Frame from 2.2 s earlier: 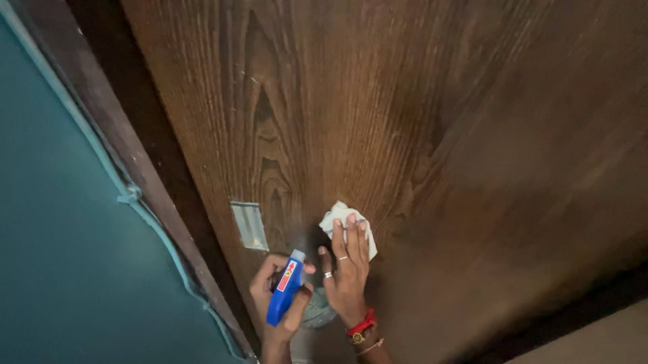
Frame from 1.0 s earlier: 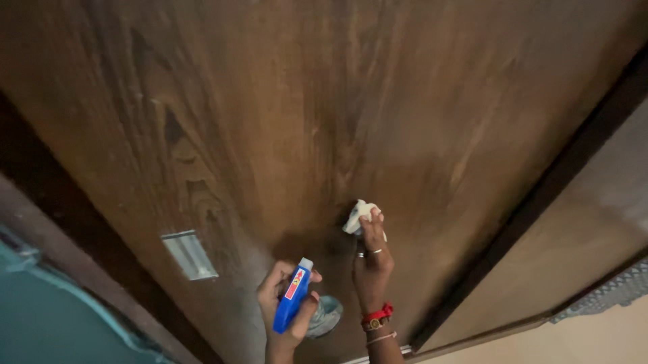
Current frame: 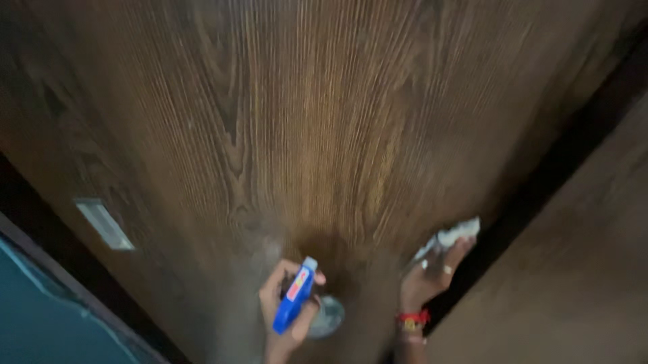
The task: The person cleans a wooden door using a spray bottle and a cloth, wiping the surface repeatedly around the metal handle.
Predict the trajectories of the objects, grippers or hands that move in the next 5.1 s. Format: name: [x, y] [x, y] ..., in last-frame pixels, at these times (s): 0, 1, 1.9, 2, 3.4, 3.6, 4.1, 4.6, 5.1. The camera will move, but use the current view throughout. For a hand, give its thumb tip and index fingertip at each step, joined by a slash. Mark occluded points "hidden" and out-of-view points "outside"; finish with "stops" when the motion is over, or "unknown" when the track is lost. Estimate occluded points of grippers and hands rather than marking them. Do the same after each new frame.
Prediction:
clear spray bottle with blue trigger head: [297, 297] [229, 306] [115, 273] [107, 269] [70, 267] [90, 274] [122, 292] [176, 299] [225, 296]
white cloth: [450, 238] [366, 240] [246, 174] [201, 188] [187, 211] [195, 216] [262, 233] [338, 244] [304, 235]
left hand: [309, 297]/[310, 282] [237, 308]/[239, 288] [133, 273]/[134, 257] [123, 267]/[124, 251] [85, 269]/[91, 253] [105, 276]/[110, 261] [137, 290]/[142, 274] [194, 294]/[195, 281] [241, 293]/[239, 279]
right hand: [438, 246]/[462, 236] [348, 253]/[373, 239] [216, 195]/[244, 173] [184, 211]/[194, 185] [179, 236]/[183, 209] [188, 253]/[188, 216] [248, 254]/[267, 232] [326, 254]/[344, 247] [304, 265]/[302, 239]

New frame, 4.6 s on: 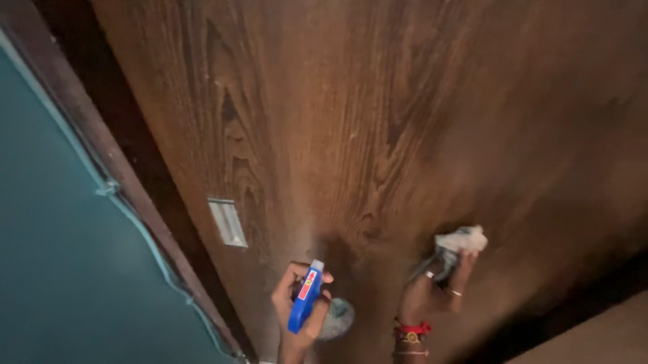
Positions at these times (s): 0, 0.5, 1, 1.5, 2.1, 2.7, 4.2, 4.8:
clear spray bottle with blue trigger head: [307, 297] [351, 296] [369, 298] [360, 291] [349, 300] [332, 300] [347, 297] [345, 295]
white cloth: [458, 245] [415, 235] [453, 235] [435, 215] [428, 231] [433, 233] [429, 235] [455, 229]
left hand: [322, 293]/[321, 280] [365, 293]/[362, 279] [380, 295]/[381, 283] [374, 288]/[371, 274] [357, 303]/[359, 285] [343, 301]/[342, 285] [359, 297]/[358, 283] [358, 294]/[356, 282]
right hand: [443, 254]/[466, 248] [415, 265]/[416, 239] [449, 256]/[458, 236] [438, 243]/[439, 219] [425, 251]/[431, 234] [415, 251]/[437, 236] [421, 255]/[433, 235] [437, 250]/[463, 233]

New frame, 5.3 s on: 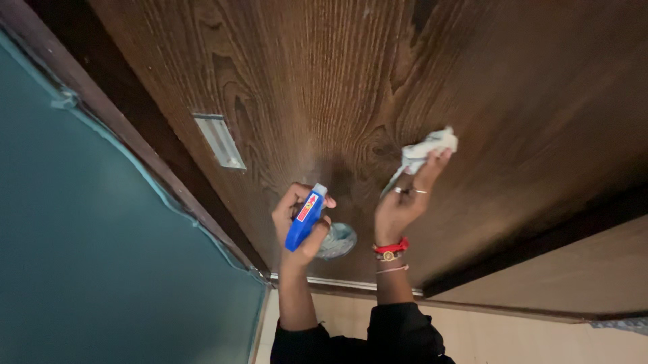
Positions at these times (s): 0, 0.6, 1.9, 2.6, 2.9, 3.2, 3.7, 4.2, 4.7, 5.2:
clear spray bottle with blue trigger head: [308, 218] [309, 221] [306, 218] [299, 219] [299, 221] [301, 222] [306, 221] [270, 233] [266, 231] [274, 229]
white cloth: [426, 149] [417, 157] [413, 159] [389, 153] [448, 172] [423, 164] [448, 165] [396, 162] [378, 156] [372, 162]
left hand: [321, 217]/[320, 204] [327, 220]/[324, 205] [319, 220]/[318, 204] [313, 221]/[311, 205] [312, 220]/[311, 206] [316, 221]/[313, 206] [318, 222]/[317, 208] [283, 230]/[280, 215] [281, 225]/[275, 215] [292, 220]/[284, 210]
right hand: [410, 170]/[433, 149] [410, 180]/[422, 157] [399, 175]/[421, 161] [379, 179]/[396, 157] [429, 183]/[464, 174] [401, 182]/[435, 167] [433, 179]/[465, 166] [382, 184]/[402, 163] [374, 182]/[385, 160] [361, 190]/[373, 164]

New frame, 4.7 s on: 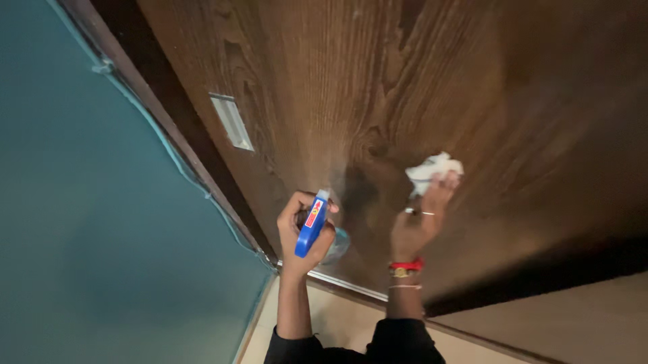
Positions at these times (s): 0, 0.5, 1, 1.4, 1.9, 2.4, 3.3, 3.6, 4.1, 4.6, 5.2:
clear spray bottle with blue trigger head: [313, 224] [320, 224] [345, 212] [344, 213] [343, 215] [293, 202] [219, 179] [240, 183] [295, 191] [366, 209] [396, 220]
white cloth: [433, 171] [425, 175] [476, 189] [452, 179] [417, 172] [412, 169] [293, 128] [396, 160] [391, 165] [458, 192] [517, 202]
left hand: [327, 222]/[324, 211] [338, 219]/[333, 207] [368, 209]/[359, 198] [367, 214]/[361, 203] [366, 215]/[362, 203] [317, 201]/[311, 191] [242, 177]/[240, 162] [260, 183]/[257, 171] [316, 194]/[314, 183] [384, 214]/[381, 202] [420, 224]/[411, 210]
right hand: [424, 196]/[440, 176] [407, 201]/[427, 178] [446, 207]/[481, 193] [431, 202]/[459, 183] [402, 202]/[425, 176] [372, 184]/[407, 172] [284, 159]/[292, 126] [368, 166]/[410, 165] [367, 181]/[396, 166] [429, 205]/[469, 196] [484, 217]/[526, 207]

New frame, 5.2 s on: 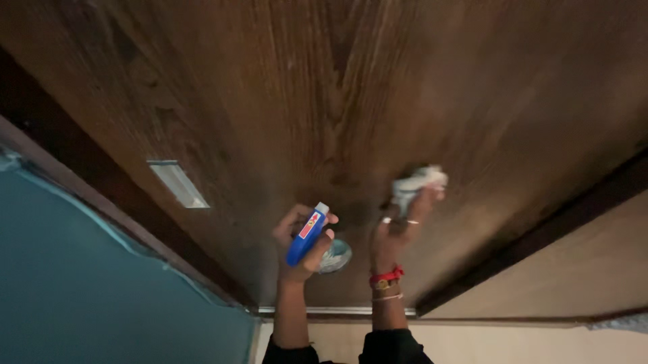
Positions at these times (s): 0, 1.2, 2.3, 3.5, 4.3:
clear spray bottle with blue trigger head: [309, 235] [296, 230] [313, 236] [278, 240] [205, 240]
white cloth: [418, 184] [450, 176] [454, 186] [417, 179] [336, 164]
left hand: [331, 231]/[322, 220] [322, 226]/[311, 216] [330, 232]/[325, 221] [303, 233]/[286, 220] [226, 230]/[196, 202]
right hand: [398, 205]/[425, 187] [431, 192]/[465, 175] [436, 198]/[469, 188] [398, 188]/[430, 181] [328, 190]/[342, 165]

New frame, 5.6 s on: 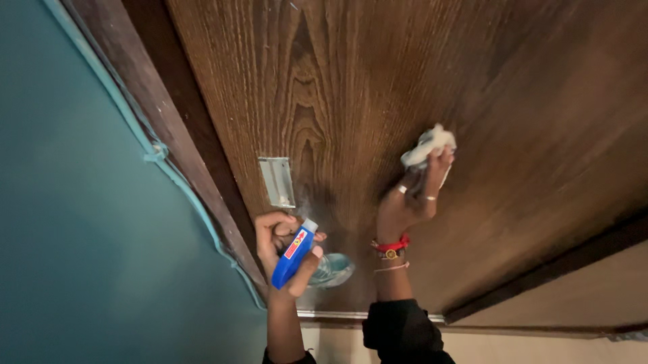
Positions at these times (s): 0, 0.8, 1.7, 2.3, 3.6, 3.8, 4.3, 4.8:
clear spray bottle with blue trigger head: [296, 255] [306, 247] [382, 253] [414, 258] [307, 260] [295, 258] [253, 229] [244, 228]
white cloth: [429, 148] [429, 165] [490, 188] [466, 196] [362, 194] [379, 180] [333, 118] [393, 153]
left hand: [316, 247]/[290, 221] [326, 242]/[302, 215] [402, 250]/[377, 220] [431, 251]/[406, 226] [324, 249]/[296, 229] [313, 248]/[284, 226] [277, 220]/[243, 194] [265, 223]/[236, 193]
right hand: [417, 168]/[434, 149] [404, 181]/[431, 165] [470, 206]/[498, 192] [457, 217]/[469, 198] [365, 209]/[362, 199] [377, 196]/[380, 184] [335, 142]/[334, 134] [375, 162]/[390, 157]

